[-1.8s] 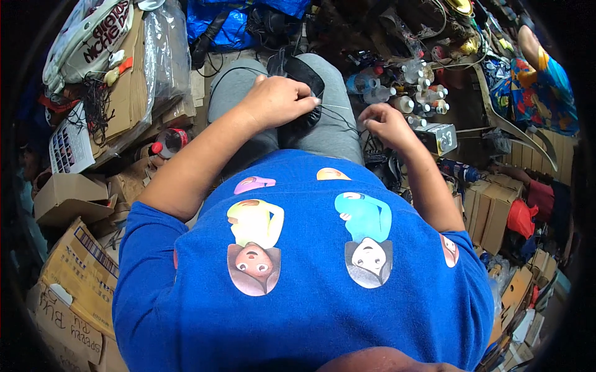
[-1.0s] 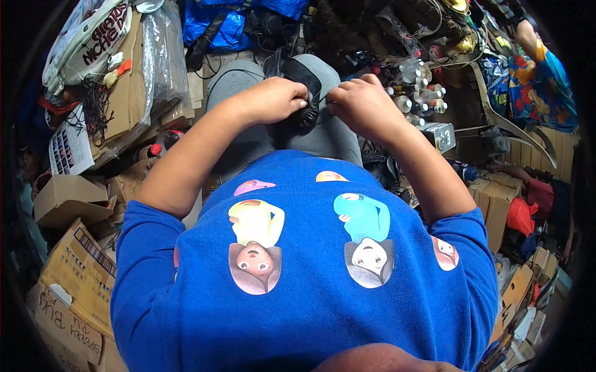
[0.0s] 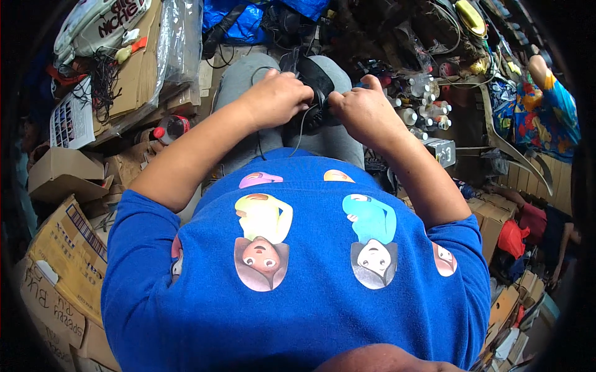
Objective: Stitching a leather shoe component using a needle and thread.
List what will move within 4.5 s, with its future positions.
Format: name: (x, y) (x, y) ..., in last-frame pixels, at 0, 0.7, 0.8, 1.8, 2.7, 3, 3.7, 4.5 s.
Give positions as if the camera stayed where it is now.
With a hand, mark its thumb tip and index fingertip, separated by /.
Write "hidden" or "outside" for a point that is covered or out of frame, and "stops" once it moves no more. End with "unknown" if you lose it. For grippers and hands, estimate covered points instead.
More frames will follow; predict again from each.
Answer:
black leather shoe upper: (312, 89) (308, 112) (308, 112) (313, 104) (309, 108) (314, 98) (305, 92) (301, 90)
black stitching thread: (300, 135) (339, 95) (339, 103) (358, 126) (236, 62) (236, 84) (272, 90) (300, 94)
left hand: (300, 105)/(305, 99) (281, 55)/(289, 69) (282, 111)/(278, 118) (321, 104)/(323, 94) (312, 106)/(324, 102) (310, 91)/(309, 76) (198, 44)/(198, 67) (280, 60)/(271, 55)
right hand: (347, 108)/(342, 107) (408, 54)/(388, 59) (376, 99)/(362, 105) (345, 104)/(341, 96) (341, 108)/(328, 107) (344, 108)/(344, 110) (396, 141)/(397, 146) (324, 110)/(336, 114)

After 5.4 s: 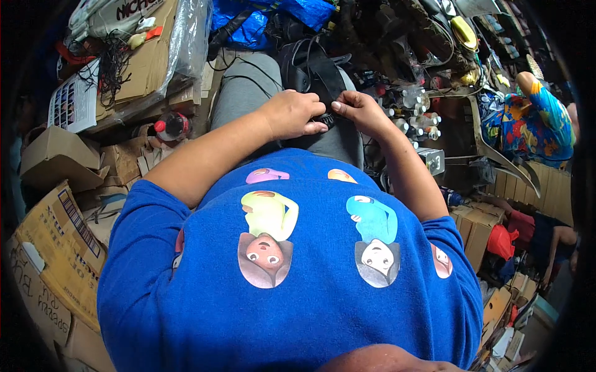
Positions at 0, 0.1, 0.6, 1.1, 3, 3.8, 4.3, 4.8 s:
black leather shoe upper: (312, 79) (312, 81) (314, 106) (314, 105) (308, 102) (307, 102) (310, 90) (314, 91)
black stitching thread: (253, 82) (253, 82) (343, 122) (339, 121) (332, 117) (253, 62) stops
steel sewing needle: hidden hidden hidden (338, 111) (329, 109) (328, 105) (325, 110) (326, 111)
left hand: (321, 131)/(311, 116) (316, 128)/(308, 116) (333, 107)/(326, 98) (322, 103)/(330, 103) (315, 101)/(328, 104) (317, 107)/(327, 104) (290, 100)/(308, 92) (297, 112)/(302, 107)
right hand: (330, 107)/(337, 111) (328, 109)/(335, 109) (353, 129)/(362, 136) (349, 122)/(343, 115) (344, 120)/(337, 112) (337, 113)/(333, 108) (344, 128)/(334, 114) (344, 133)/(332, 115)

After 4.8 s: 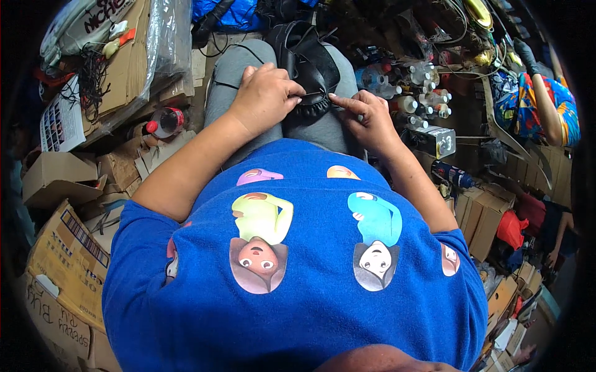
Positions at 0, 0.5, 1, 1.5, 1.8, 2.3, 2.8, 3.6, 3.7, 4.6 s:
black leather shoe upper: (309, 74) (309, 71) (311, 71) (311, 71) (312, 72) (315, 70) (314, 69) (315, 70) (317, 66) (302, 73)
black stitching thread: (244, 48) (244, 48) (244, 48) (244, 48) (244, 48) (244, 48) (244, 48) (343, 97) (344, 94) (278, 80)
steel sewing needle: (326, 95) (324, 94) (319, 92) (318, 93) (318, 93) (316, 91) hidden hidden hidden (227, 49)
steel sewing needle: (311, 94) (310, 97) (310, 89) (309, 89) (313, 94) (311, 93) (322, 96) hidden hidden (394, 65)
left hand: (293, 99)/(298, 93) (291, 104)/(296, 99) (292, 90)/(305, 88) (292, 92)/(305, 91) (296, 92)/(308, 91) (297, 97)/(307, 85) (314, 96)/(310, 90) (305, 90)/(310, 86) (306, 90)/(309, 85) (206, 54)/(209, 55)
right hand: (347, 119)/(332, 100) (347, 120)/(331, 102) (350, 107)/(333, 95) (347, 104)/(331, 95) (345, 105)/(331, 95) (338, 105)/(329, 91) (329, 99)/(328, 93) (370, 86)/(372, 85) (369, 76)/(372, 74) (409, 64)/(399, 65)

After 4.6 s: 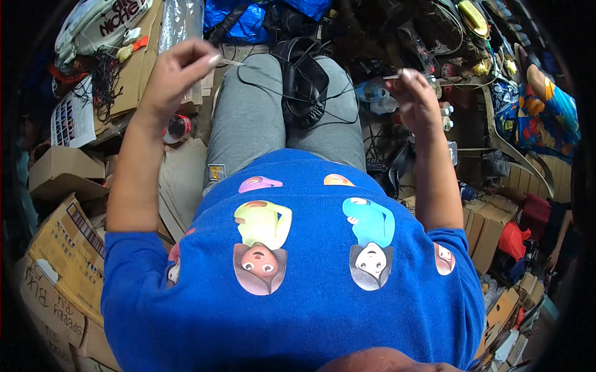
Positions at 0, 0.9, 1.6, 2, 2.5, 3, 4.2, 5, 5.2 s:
black leather shoe upper: (304, 84) (304, 84) (308, 96) (308, 100) (301, 103) (304, 85) (304, 81) (315, 63) (314, 74)
black stitching thread: (279, 93) (280, 98) (357, 129) (240, 63) (238, 64) (338, 116) (235, 105) (275, 81) (283, 82)
steel sewing needle: (231, 62) hidden hidden hidden hidden (349, 100) hidden hidden hidden
steel sewing needle: (389, 77) hidden (324, 103) (323, 105) (311, 105) (297, 105) hidden hidden hidden
left hand: (212, 67)/(215, 67) (150, 72)/(152, 58) (313, 102)/(318, 97) (308, 105)/(320, 102) (308, 101)/(319, 95) (274, 115)/(275, 102) (306, 125)/(298, 104) (267, 46)/(261, 39) (281, 46)/(277, 35)
right hand: (404, 75)/(395, 77) (417, 152)/(415, 146) (331, 109)/(329, 101) (336, 116)/(329, 108) (333, 109)/(326, 106) (379, 102)/(372, 106) (346, 94)/(342, 67) (332, 102)/(338, 113) (324, 99)/(329, 111)

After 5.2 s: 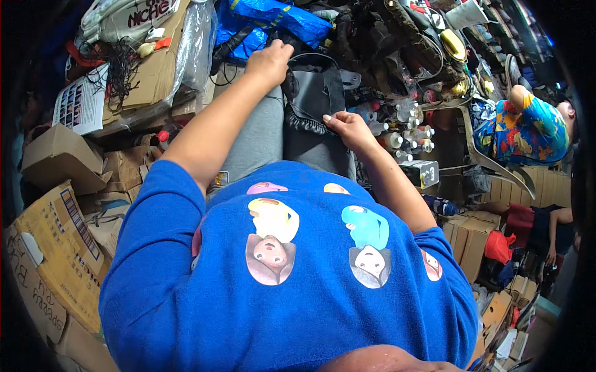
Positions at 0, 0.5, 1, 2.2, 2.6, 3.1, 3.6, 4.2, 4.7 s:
black leather shoe upper: (315, 95) (311, 93) (311, 94) (314, 99) (308, 113) stops
black stitching thread: (287, 100) (286, 101) (285, 104) (333, 131) (337, 133) (335, 129) (329, 125) (329, 125) (337, 135)
left hand: (288, 67)/(285, 57) (277, 100)/(278, 89) (279, 103)/(284, 93) (311, 136)/(309, 123) (321, 111)/(326, 104) (320, 113)/(325, 112) stops
right hand: (324, 117)/(327, 129) (326, 116)/(331, 129) (324, 118)/(331, 128) (340, 140)/(350, 142) (348, 131)/(345, 126) (345, 128)/(338, 123) (341, 130)/(334, 121) (340, 131)/(334, 123) (343, 127)/(332, 118)

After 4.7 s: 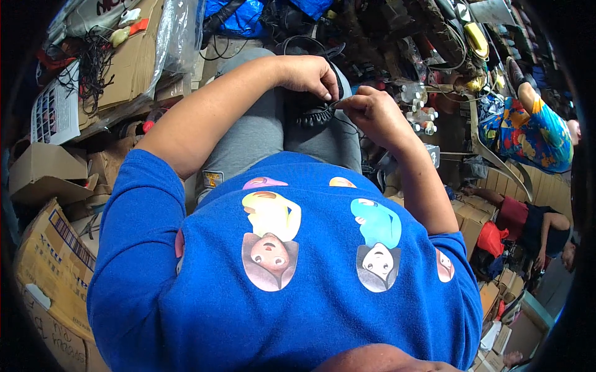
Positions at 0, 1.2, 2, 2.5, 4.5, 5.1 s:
black leather shoe upper: (313, 99) (318, 86) (319, 87) stops
black stitching thread: (346, 128) (252, 72) stops
left hand: (325, 102)/(333, 101) (290, 80)/(315, 77) (302, 99)/(314, 97) (307, 101)/(317, 101) (310, 97)/(315, 93) (310, 93)/(311, 89)
right hand: (352, 117)/(340, 106) (347, 124)/(339, 111) (351, 118)/(338, 108) (348, 117)/(336, 107) (339, 108)/(343, 108) (339, 106)/(344, 107)

